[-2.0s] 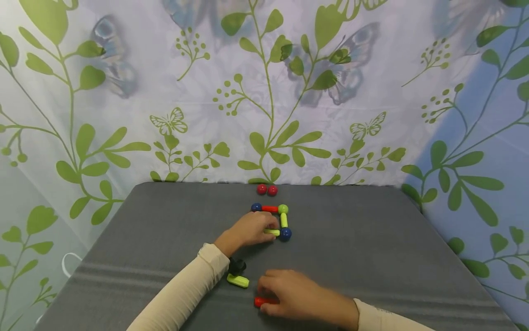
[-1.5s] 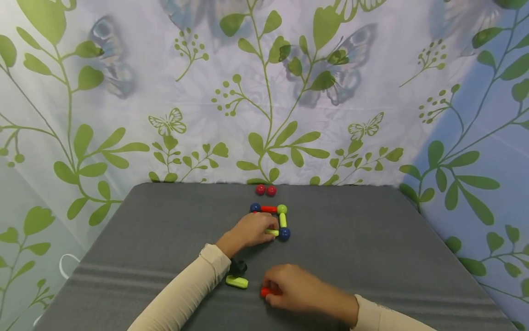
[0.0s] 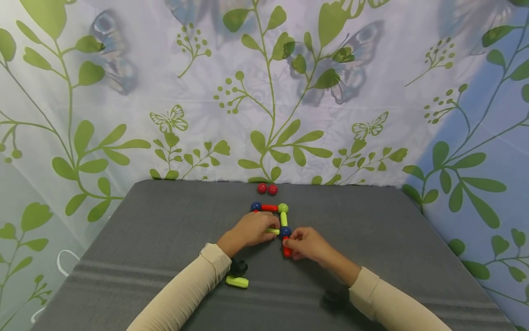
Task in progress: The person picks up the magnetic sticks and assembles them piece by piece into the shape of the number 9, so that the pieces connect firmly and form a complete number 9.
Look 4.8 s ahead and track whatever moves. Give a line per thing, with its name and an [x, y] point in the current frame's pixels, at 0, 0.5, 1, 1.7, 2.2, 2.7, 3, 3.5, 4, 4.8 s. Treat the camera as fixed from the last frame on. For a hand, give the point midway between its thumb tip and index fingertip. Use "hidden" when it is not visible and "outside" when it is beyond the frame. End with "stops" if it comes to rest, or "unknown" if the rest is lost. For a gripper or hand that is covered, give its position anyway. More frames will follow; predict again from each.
red magnetic ball: [273, 189] [273, 189] [273, 189] [272, 189] [285, 191] [300, 215] [305, 233] [296, 267] [285, 266] [285, 263]
right hand: [290, 246] [294, 237] [284, 192] [275, 190] [287, 195] [303, 218] [308, 238] [298, 275] [289, 274] [288, 270]

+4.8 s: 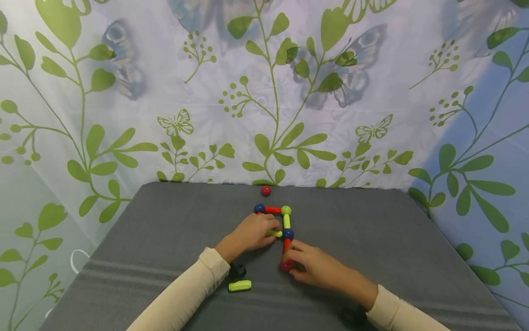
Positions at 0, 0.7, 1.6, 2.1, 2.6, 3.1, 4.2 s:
lime green magnetic stick: [240, 286] [240, 286] [253, 275] [270, 264] stops
left hand: [281, 236] [255, 283] [256, 280] [274, 269] [274, 267] [274, 268] [273, 188]

